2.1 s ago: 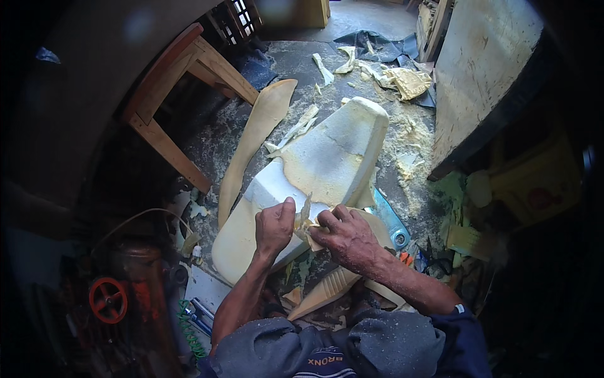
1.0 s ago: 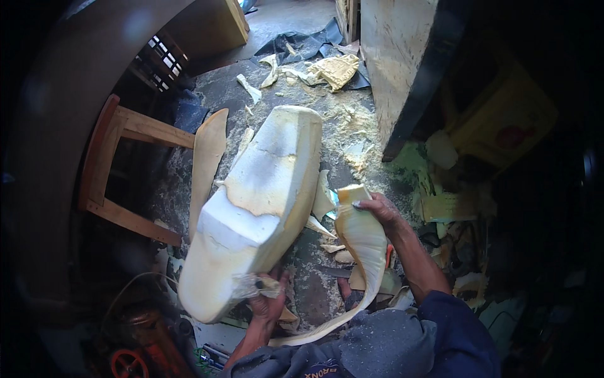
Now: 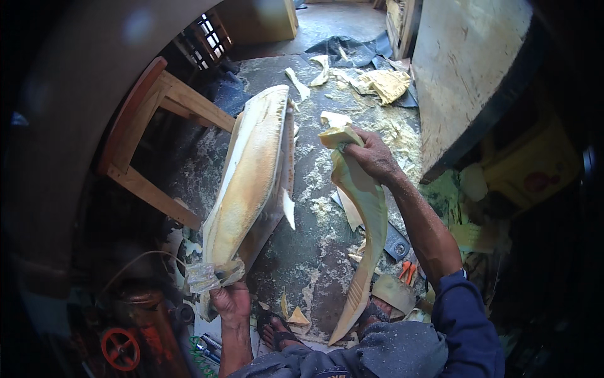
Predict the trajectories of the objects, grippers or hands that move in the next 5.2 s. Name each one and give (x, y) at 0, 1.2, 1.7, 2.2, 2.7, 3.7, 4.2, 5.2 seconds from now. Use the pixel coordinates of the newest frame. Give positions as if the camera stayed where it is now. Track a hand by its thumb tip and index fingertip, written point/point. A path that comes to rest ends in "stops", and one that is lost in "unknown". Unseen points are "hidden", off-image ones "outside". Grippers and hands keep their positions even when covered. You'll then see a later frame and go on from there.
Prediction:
foam motorcycle seat: (247, 184) (265, 188) (268, 191) (275, 196) (274, 191) (277, 193) (278, 192) (276, 197)
long ridged foam strip: (374, 227) (377, 241) (380, 250) (395, 242) (389, 212) (388, 201) (403, 222) (405, 223)
clear plastic glue container: (213, 275) (237, 280) (248, 284) (251, 289) (247, 291) (252, 291) (252, 291) (260, 292)
left hand: (209, 276)/(213, 257) (224, 274)/(227, 260) (232, 280)/(234, 265) (234, 283)/(240, 267) (233, 281)/(239, 272) (239, 285)/(244, 271) (235, 283)/(242, 270) (243, 288)/(251, 275)
right hand: (346, 148)/(338, 143) (313, 181)/(297, 180) (316, 207)/(299, 200) (337, 185)/(321, 176) (345, 137)/(333, 127) (334, 104)/(328, 103) (339, 159)/(321, 156) (324, 165)/(320, 160)

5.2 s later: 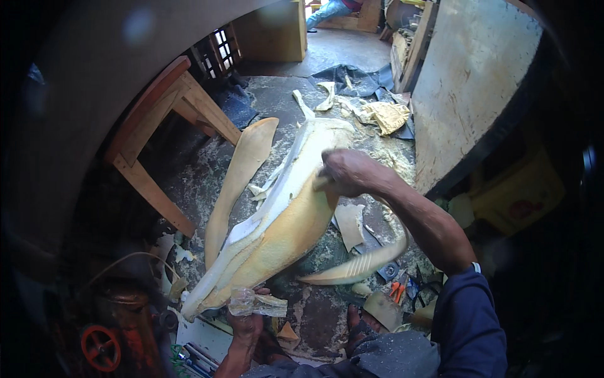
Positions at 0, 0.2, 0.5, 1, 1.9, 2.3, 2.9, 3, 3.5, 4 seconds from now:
foam motorcycle seat: (276, 213) (280, 218) (279, 213) (290, 228) (291, 215) stops
long ridged foam strip: (400, 244) (407, 267) (395, 252) (393, 295) (384, 246) (374, 250) (397, 243) (383, 229) (383, 223) (385, 236)
clear plastic glue container: (257, 303) (264, 305) (260, 303) (314, 319) (300, 268) (308, 287) (261, 262) (261, 270) (261, 278) (257, 281)
left hand: (241, 298)/(248, 286) (256, 298)/(255, 288) (246, 299)/(251, 285) (310, 311)/(314, 303) (292, 265)/(303, 264) (298, 268)/(308, 277) (254, 253)/(262, 253) (252, 258)/(259, 262) (249, 265)/(260, 276) (248, 265)/(258, 278)
right hand: (330, 186)/(325, 181) (364, 182)/(348, 170) (328, 240)/(327, 231) (340, 280)/(332, 266) (343, 288)/(332, 271) (328, 302)/(312, 291) (374, 171)/(364, 170) (367, 150)/(358, 145) (369, 137)/(360, 129) (358, 152)/(350, 148)

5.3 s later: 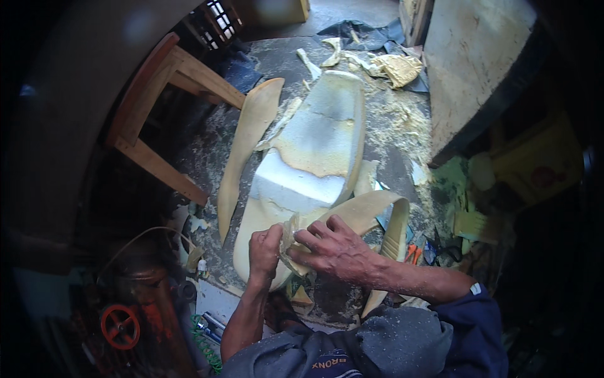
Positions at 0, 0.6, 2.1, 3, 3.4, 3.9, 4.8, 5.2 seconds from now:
long ridged foam strip: (385, 203) (400, 268) (316, 191) stops
clear plastic glue container: (293, 248) (254, 226) (213, 263) (238, 266) (259, 255) (276, 251) (296, 253) (267, 231)
small yellow foam wedge: (386, 215) (386, 215) (386, 215) (372, 242) (365, 235) (293, 252) (299, 258) (333, 198)
left hand: (276, 225)/(285, 239) (242, 218)/(250, 217) (204, 259)/(220, 251) (227, 262)/(236, 254) (247, 251)/(255, 241) (259, 242)/(269, 238) (276, 229)/(288, 243) (251, 223)/(259, 220)
right hand: (314, 261)/(293, 250) (379, 206)/(372, 201) (392, 181)/(400, 175) (375, 252)/(370, 245) (371, 242)/(365, 236) (322, 255)/(307, 239) (312, 270)/(304, 263) (357, 189)/(345, 191)

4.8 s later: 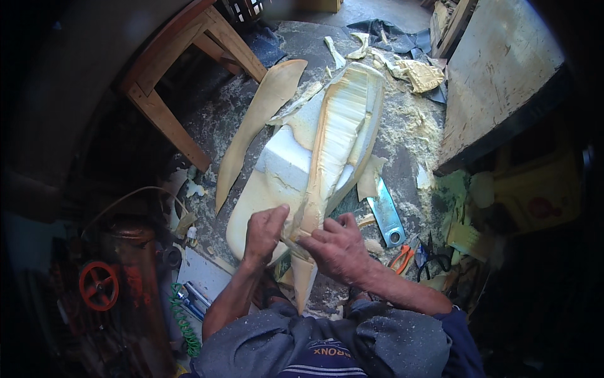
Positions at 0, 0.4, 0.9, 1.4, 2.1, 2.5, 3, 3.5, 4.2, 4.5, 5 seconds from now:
clear plastic glue container: (295, 232) (269, 205) (267, 204) (277, 210) (273, 212) (273, 220) (277, 224) (267, 212) (288, 226) (291, 228) (268, 216)
small yellow foam wedge: (304, 234) (350, 180) (368, 78) (362, 97) (340, 162) (353, 126) (357, 99) (303, 180) (301, 222) (300, 236) (348, 118)
left hand: (279, 204)/(289, 220) (254, 194)/(262, 193) (254, 195)/(265, 194) (266, 200)/(276, 196) (261, 204)/(271, 198) (259, 211)/(270, 207) (262, 215)/(271, 214) (252, 209)/(260, 202) (272, 205)/(285, 222) (270, 203)/(281, 213) (263, 213)/(267, 211)
right hand: (311, 250)/(303, 242) (368, 177)/(355, 178) (378, 83)/(372, 78) (373, 99)/(365, 97) (353, 160)/(343, 158) (356, 116)/(362, 120) (359, 105)/(357, 104) (330, 196)/(314, 180) (309, 246)/(289, 240) (324, 248)/(306, 247) (357, 127)/(350, 123)

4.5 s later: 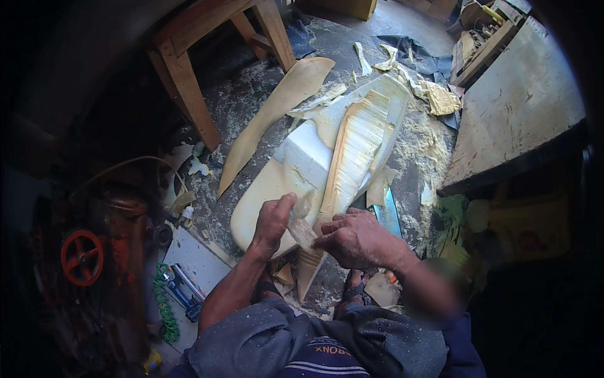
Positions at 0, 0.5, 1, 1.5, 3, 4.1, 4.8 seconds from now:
clear plastic glue container: (304, 223) (278, 208) (289, 218) (290, 220) (302, 219) (314, 221) (313, 218)
small yellow foam wedge: (318, 232) (375, 127) (351, 149) (346, 143) (301, 224) (350, 155) (340, 147)
left hand: (286, 194)/(295, 207) (274, 203)/(277, 202) (280, 207)/(287, 206) (284, 210)/(288, 211) (290, 188)/(289, 209) (301, 199)/(314, 212) (303, 203)/(312, 214)
right hand: (337, 248)/(318, 244) (383, 136)/(374, 131) (363, 144)/(356, 142) (353, 144)/(348, 145) (304, 225)/(296, 227) (363, 150)/(350, 149) (355, 147)/(346, 142)

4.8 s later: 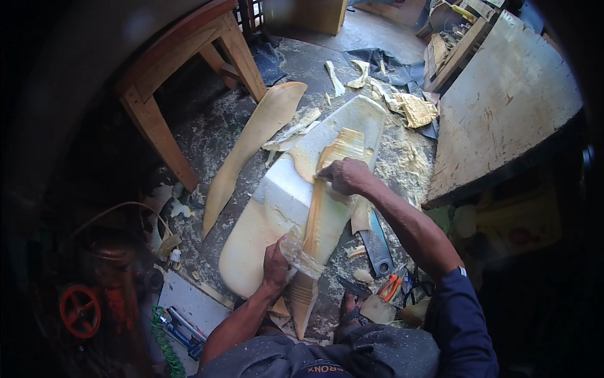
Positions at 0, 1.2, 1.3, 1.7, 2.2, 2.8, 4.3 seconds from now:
long ridged foam strip: (322, 222) (322, 222) (322, 222) (322, 222) (322, 222) (334, 219) (328, 191)
clear plastic glue container: (300, 255) (275, 242) (257, 238) (295, 256) (298, 259) (339, 214) (303, 212)
small yellow foam wedge: (319, 177) (320, 261) (320, 269) (331, 207) (326, 224) (383, 180) (311, 212)
left hand: (288, 242)/(298, 250) (255, 230)/(265, 234) (240, 233)/(252, 230) (277, 243)/(292, 249) (284, 243)/(296, 249) (324, 189)/(318, 210) (283, 192)/(299, 204)
right hand: (335, 175)/(325, 171) (328, 275)/(315, 272) (338, 262)/(326, 260) (341, 206)/(336, 200) (341, 228)/(331, 219) (371, 199)/(380, 179) (338, 223)/(327, 211)

